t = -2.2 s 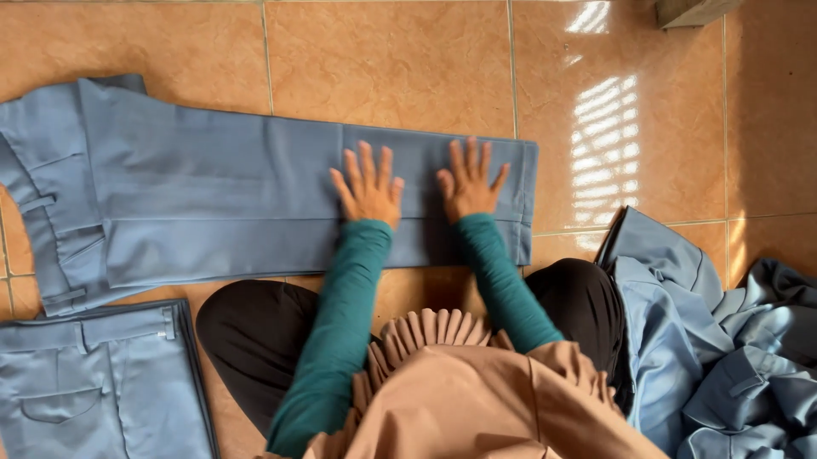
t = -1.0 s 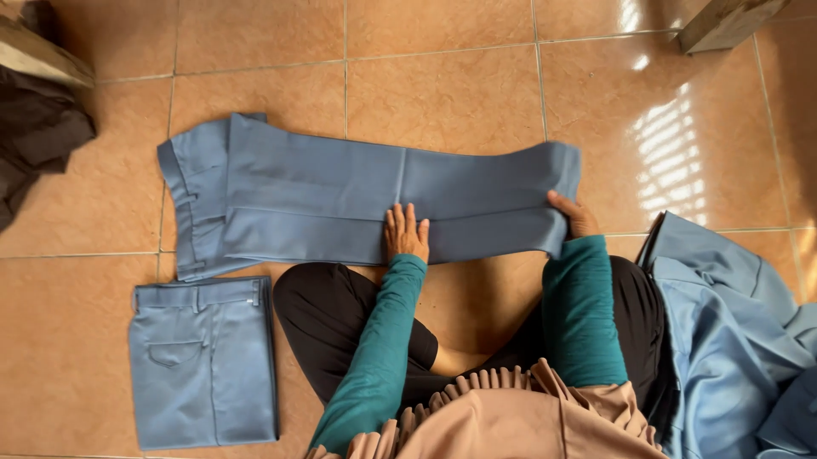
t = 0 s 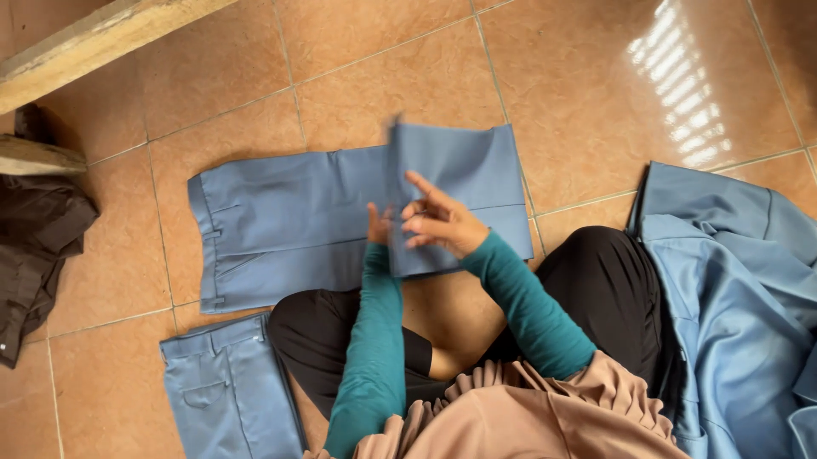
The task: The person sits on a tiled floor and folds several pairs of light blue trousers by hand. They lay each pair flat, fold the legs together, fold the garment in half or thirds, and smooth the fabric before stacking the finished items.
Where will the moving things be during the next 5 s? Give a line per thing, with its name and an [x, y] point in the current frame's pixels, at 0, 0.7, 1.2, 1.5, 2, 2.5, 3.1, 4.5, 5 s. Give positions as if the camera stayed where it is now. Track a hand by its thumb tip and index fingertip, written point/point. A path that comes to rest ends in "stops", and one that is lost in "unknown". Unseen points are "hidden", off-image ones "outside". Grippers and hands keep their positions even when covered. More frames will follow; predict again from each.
light blue trousers: [357, 210] [345, 209] [326, 212] [326, 212] [326, 212] [333, 210] [346, 212] [427, 194] [421, 199]
left hand: [377, 201]/[398, 200] [360, 221]/[340, 203] [375, 202]/[360, 185] [425, 180]/[419, 158] [373, 182]/[353, 162] [394, 241]/[357, 225] [409, 233]/[391, 215] [377, 229]/[361, 221] [375, 261]/[364, 244]
right hand: [409, 227]/[408, 178] [476, 179]/[480, 163] [483, 177]/[497, 155] [428, 174]/[424, 151] [473, 140]/[485, 116] [496, 191]/[512, 166] [502, 197]/[512, 178] [493, 223]/[476, 192] [472, 218]/[473, 193]

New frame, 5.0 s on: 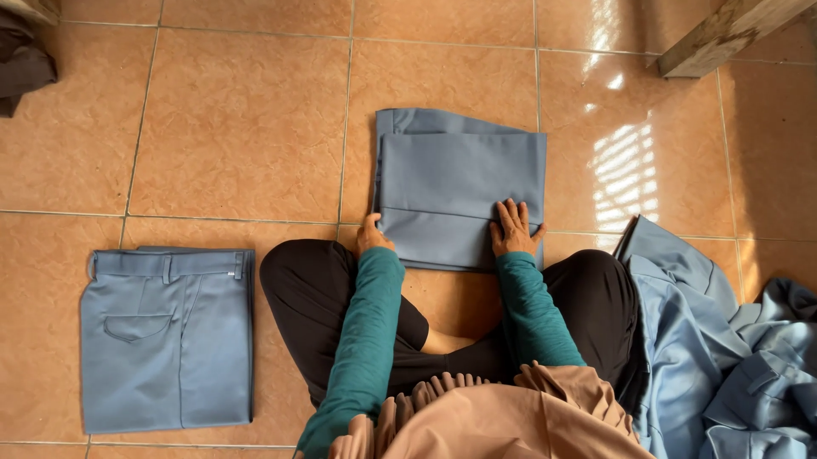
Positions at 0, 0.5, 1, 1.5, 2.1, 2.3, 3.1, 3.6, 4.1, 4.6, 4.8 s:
light blue trousers: [460, 191] [459, 188] [451, 172] [451, 172] [451, 172] [451, 172] [451, 172] [451, 172] [441, 192] [395, 212] [441, 186]
left hand: [384, 239]/[379, 218] [373, 231]/[369, 210] [411, 225]/[413, 193] [424, 219]/[412, 196] [421, 215]/[415, 190] [421, 212]/[415, 187] [409, 204]/[398, 183] [398, 212]/[388, 191] [407, 232]/[357, 222] [416, 192]/[370, 193] [470, 173]/[450, 152]
right hand: [491, 225]/[498, 203] [489, 223]/[500, 200] [481, 216]/[488, 188] [517, 197]/[530, 181] [478, 154]/[488, 131] [496, 137]/[511, 118] [502, 177]/[517, 156] [480, 222]/[489, 198] [490, 259]/[484, 219] [461, 262]/[458, 262] [462, 260]/[461, 253]

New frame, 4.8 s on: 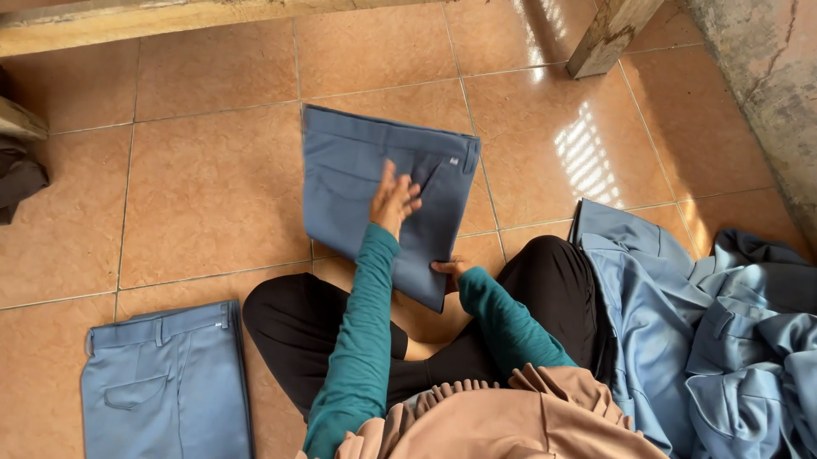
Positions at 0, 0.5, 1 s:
light blue trousers: [387, 198] [396, 202] [384, 249]
left hand: [405, 179]/[389, 167] [401, 250]/[403, 257] [372, 278]/[355, 271]
right hand: [430, 266]/[430, 260] [440, 245]/[440, 246] [471, 212]/[469, 214]

